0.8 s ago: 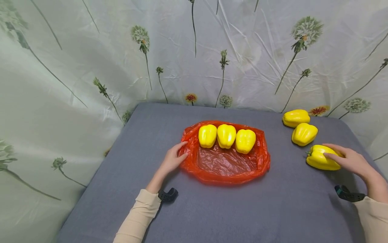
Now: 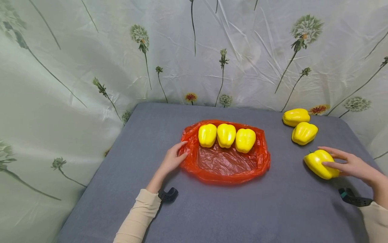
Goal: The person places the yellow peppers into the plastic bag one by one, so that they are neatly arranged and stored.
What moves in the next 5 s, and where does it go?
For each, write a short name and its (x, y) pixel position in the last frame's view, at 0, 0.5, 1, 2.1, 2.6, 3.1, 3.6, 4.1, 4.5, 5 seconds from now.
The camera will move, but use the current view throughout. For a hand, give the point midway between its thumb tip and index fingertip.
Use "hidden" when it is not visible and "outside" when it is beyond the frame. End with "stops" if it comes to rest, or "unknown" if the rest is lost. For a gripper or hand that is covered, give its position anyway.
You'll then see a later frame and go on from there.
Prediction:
yellow bell pepper: (321, 164) (313, 159) (305, 152) (270, 149) (253, 153) (234, 158) (220, 161) (211, 160) (208, 158) (205, 158)
right hand: (320, 153) (317, 150) (311, 144) (276, 143) (257, 147) (236, 153) (220, 155) (211, 154) (208, 154) (207, 154)

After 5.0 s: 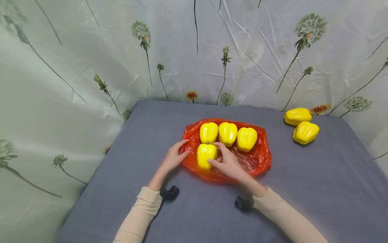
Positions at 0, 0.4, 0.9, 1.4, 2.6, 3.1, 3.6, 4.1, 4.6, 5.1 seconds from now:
right hand: (208, 153) (207, 152) (209, 152) (219, 154) (274, 131) (296, 127) (314, 125) (318, 125) (313, 128) (312, 129)

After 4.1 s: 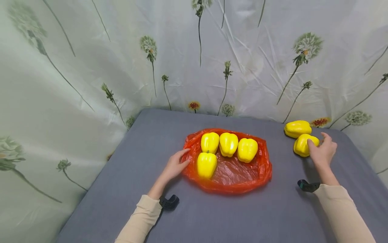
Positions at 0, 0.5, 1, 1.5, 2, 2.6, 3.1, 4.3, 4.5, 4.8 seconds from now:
yellow bell pepper: (306, 145) (305, 145) (305, 145) (304, 146) (302, 146) (297, 145) (289, 145) (267, 149) (262, 151) (252, 158)
right hand: (318, 137) (313, 139) (312, 140) (311, 142) (309, 142) (304, 141) (294, 141) (271, 146) (265, 148) (255, 154)

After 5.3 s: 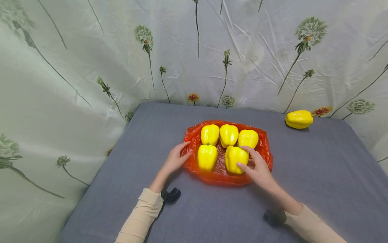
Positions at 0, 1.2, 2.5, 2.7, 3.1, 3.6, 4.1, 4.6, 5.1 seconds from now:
yellow bell pepper: (236, 160) (227, 161) stops
right hand: (238, 156) (228, 159) (259, 147) (274, 139) (295, 130) (309, 123) (311, 120) (309, 118) (304, 118)

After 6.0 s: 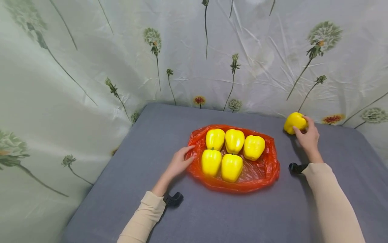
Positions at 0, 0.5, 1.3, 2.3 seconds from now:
yellow bell pepper: (295, 124) (303, 131) (301, 140) (260, 165)
right hand: (299, 122) (310, 129) (307, 135) (264, 158)

